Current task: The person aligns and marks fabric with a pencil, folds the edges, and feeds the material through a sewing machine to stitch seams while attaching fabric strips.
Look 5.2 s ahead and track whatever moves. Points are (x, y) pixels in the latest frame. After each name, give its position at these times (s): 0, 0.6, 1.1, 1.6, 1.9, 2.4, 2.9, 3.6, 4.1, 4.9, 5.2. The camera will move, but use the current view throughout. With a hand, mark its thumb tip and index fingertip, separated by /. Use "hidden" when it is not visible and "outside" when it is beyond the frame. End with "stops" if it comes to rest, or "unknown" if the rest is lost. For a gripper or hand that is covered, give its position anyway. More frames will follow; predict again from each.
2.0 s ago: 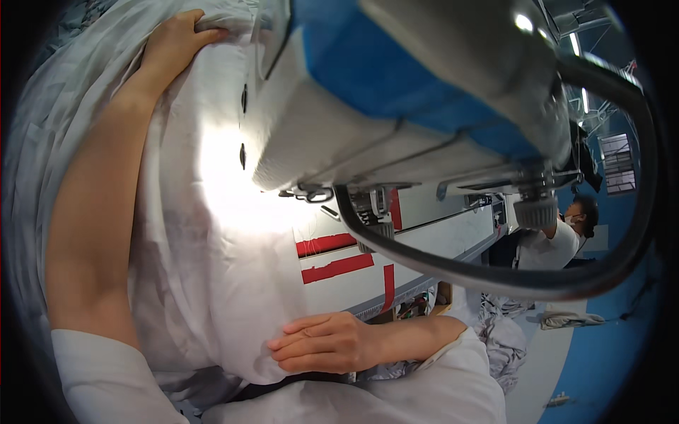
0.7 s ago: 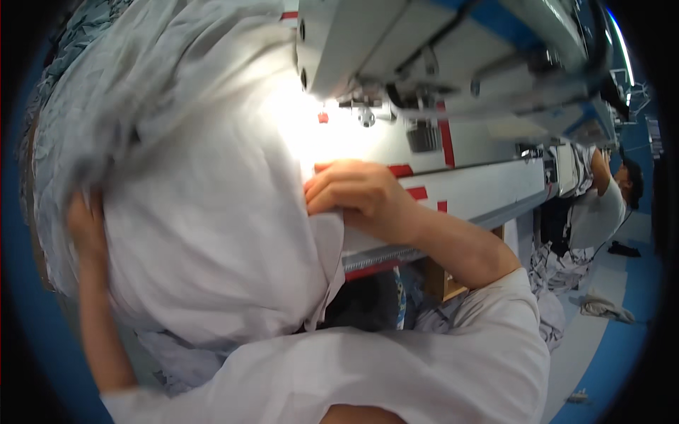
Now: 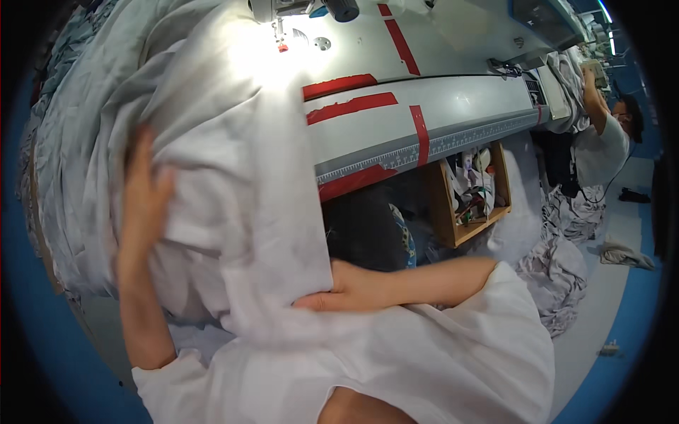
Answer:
large white fabric sheet: (223, 180) (233, 168) (253, 115) (235, 94) (229, 89) (225, 78) (195, 156) (214, 149) (215, 153) (213, 112) (200, 106)
left hand: (173, 166)/(165, 126) (329, 265)/(316, 264) (230, 15)/(219, 1) outside outside outside (102, 160)/(92, 151) (235, 192)/(219, 179) (316, 235)/(316, 228) (154, 43)/(143, 42) (148, 27)/(137, 27)
right hand: (307, 308)/(289, 297) (347, 247)/(331, 234) (329, 246)/(316, 244) (317, 202)/(300, 200) (306, 161)/(287, 165) (291, 121)/(272, 126) (289, 129)/(270, 120) (314, 291)/(321, 294) (335, 235)/(319, 222) (326, 193)/(309, 190) (308, 148)/(297, 146)

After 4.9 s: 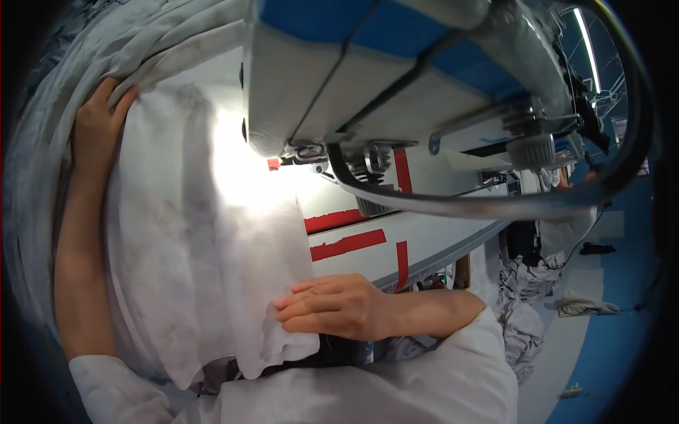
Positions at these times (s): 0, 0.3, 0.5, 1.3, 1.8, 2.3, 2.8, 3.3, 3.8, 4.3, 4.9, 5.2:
large white fabric sheet: (191, 223) (174, 201) (167, 186) (132, 201) (143, 205) (183, 248) stops
narrow white fabric strip: hidden hidden hidden hidden hidden (334, 226) (388, 197) (378, 190) (365, 181) (353, 179) (353, 181) (376, 173)
narrow white fabric strip: hidden hidden hidden hidden hidden hidden hidden hidden (454, 164) (454, 164) (454, 164) (440, 150)
left hand: (132, 92)/(122, 84) (132, 61)/(122, 55) (133, 46)/(123, 41) (227, 262)/(209, 176) (261, 275)/(274, 250) (324, 225)/(326, 215) (366, 204)/(365, 199) (374, 188)/(373, 169) (357, 181)/(357, 174) (354, 185)/(357, 178) (346, 184)/(349, 179) (349, 203)/(365, 203)
right hand: (305, 326)/(289, 324) (291, 286)/(280, 283) (288, 261)/(273, 253) (283, 232)/(267, 228) (396, 140)/(399, 136) (343, 226)/(348, 219) (364, 109)/(369, 102) (389, 146)/(391, 139) (374, 199)/(381, 191) (369, 195)/(379, 187) (366, 193)/(378, 188) (385, 144)/(388, 146)

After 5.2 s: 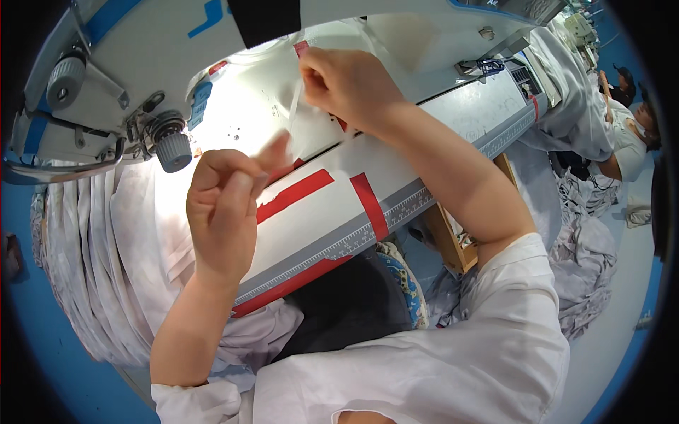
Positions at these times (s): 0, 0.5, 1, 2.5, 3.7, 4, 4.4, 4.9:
large white fabric sheet: (127, 249) (127, 249) (127, 249) (127, 249) (115, 224) (115, 217) (114, 206) (112, 203)
narrow white fabric strip: (292, 117) (330, 119) (324, 118) (218, 177) (240, 168) (214, 162) (220, 164) (211, 165)
narrow white fabric strip: (336, 58) (300, 51) (300, 73) (386, 71) stops
left hand: (245, 160)/(256, 154) (335, 153)/(316, 104) (318, 172)/(317, 171) (211, 202)/(206, 178) (198, 208)/(206, 182) (199, 207)/(209, 180) (193, 187)/(202, 167) (192, 188)/(199, 168)
right hand: (311, 83)/(316, 83) (303, 46)/(294, 54) (313, 28)/(302, 30) (241, 165)/(236, 160) (288, 182)/(264, 144) (255, 193)/(219, 176) (262, 157)/(250, 135) (245, 143)/(241, 104)

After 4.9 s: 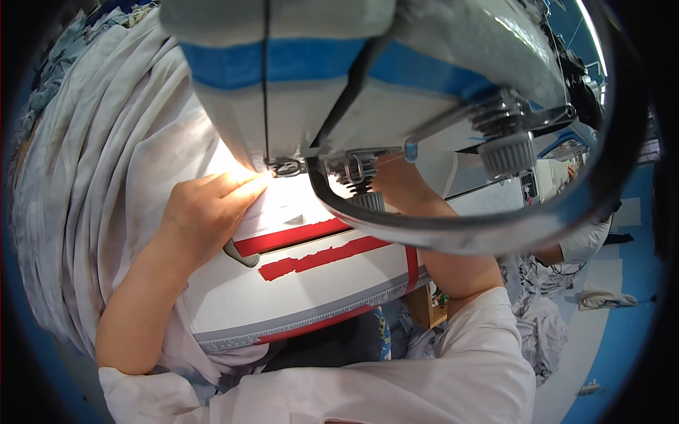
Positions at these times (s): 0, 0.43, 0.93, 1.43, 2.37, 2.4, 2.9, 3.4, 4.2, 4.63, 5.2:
large white fabric sheet: (138, 180) (132, 181) (153, 232) (155, 252) (208, 315) (207, 309) (209, 290) (235, 264) (219, 224) (171, 266) (172, 264)
narrow white fabric strip: (286, 191) (278, 196) (264, 198) stops
left hand: (243, 202)/(262, 185) (238, 185)/(249, 177) (169, 167)/(162, 118) (110, 321)/(104, 324) (196, 231)/(180, 182) (185, 232)/(169, 184) (302, 358)/(294, 362) (219, 139)/(217, 135) (219, 40)/(216, 40) (116, 275)/(95, 254) (92, 162)/(83, 153)
right hand: (325, 182)/(325, 139) (330, 164)/(340, 133) (371, 154)/(371, 141) (234, 379)/(216, 345) (322, 414)/(317, 409) (319, 407)/(317, 402) (332, 373)/(325, 363) (316, 360)/(307, 357) (310, 285)/(292, 292) (304, 262)/(281, 264) (229, 380)/(228, 377)

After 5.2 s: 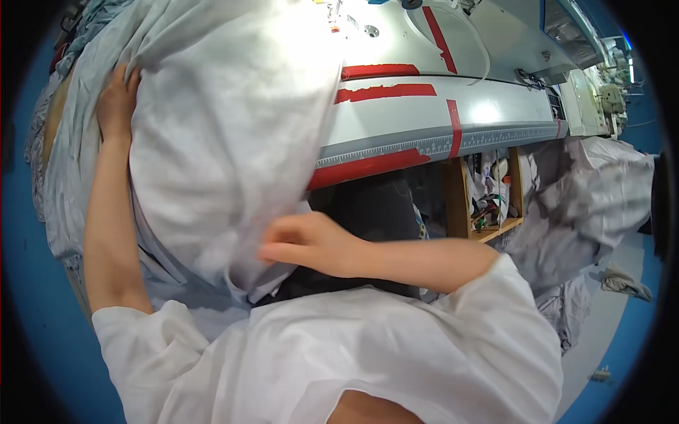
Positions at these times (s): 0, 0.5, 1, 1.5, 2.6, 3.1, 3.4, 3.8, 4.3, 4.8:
large white fabric sheet: (212, 148) (246, 171) (241, 162) (257, 181) (289, 122) (284, 82) (287, 68) (273, 69) (239, 55) (230, 118)
left hand: (140, 68)/(130, 65) (214, 149)/(195, 104) (335, 244)/(317, 232) (342, 264)/(334, 267) (289, 23)/(288, 18) outside outside outside (190, 123)/(150, 89) (175, 18)/(162, 18)
right hand: (255, 252)/(255, 255) (292, 272)/(276, 255) (334, 315)/(335, 309) (358, 247)/(356, 245) (369, 239)/(362, 234) (370, 219)/(360, 216) (372, 185)/(360, 180) (355, 115)/(339, 115) (350, 85)/(335, 76) (251, 179)/(227, 175)

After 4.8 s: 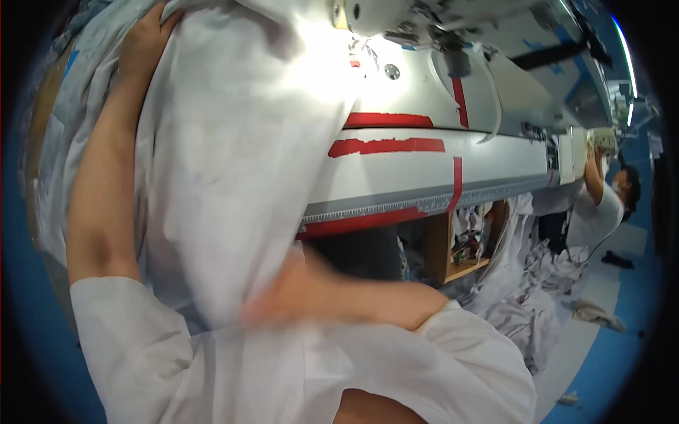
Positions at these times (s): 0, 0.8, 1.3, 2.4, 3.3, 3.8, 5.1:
large white fabric sheet: (223, 159) (241, 178) (255, 155) (286, 100) (243, 96) (223, 140) (248, 190)
left hand: (174, 21)/(160, 18) (342, 286)/(325, 292) (338, 255)/(336, 256) outside (169, 185)/(141, 151) (158, 30)/(150, 26) (344, 284)/(331, 290)
right hand: (256, 277)/(226, 255) (319, 333)/(335, 325) (355, 284)/(346, 280) (374, 197)/(360, 194) (366, 137)/(358, 127) (273, 299)/(263, 305) (326, 333)/(340, 327)

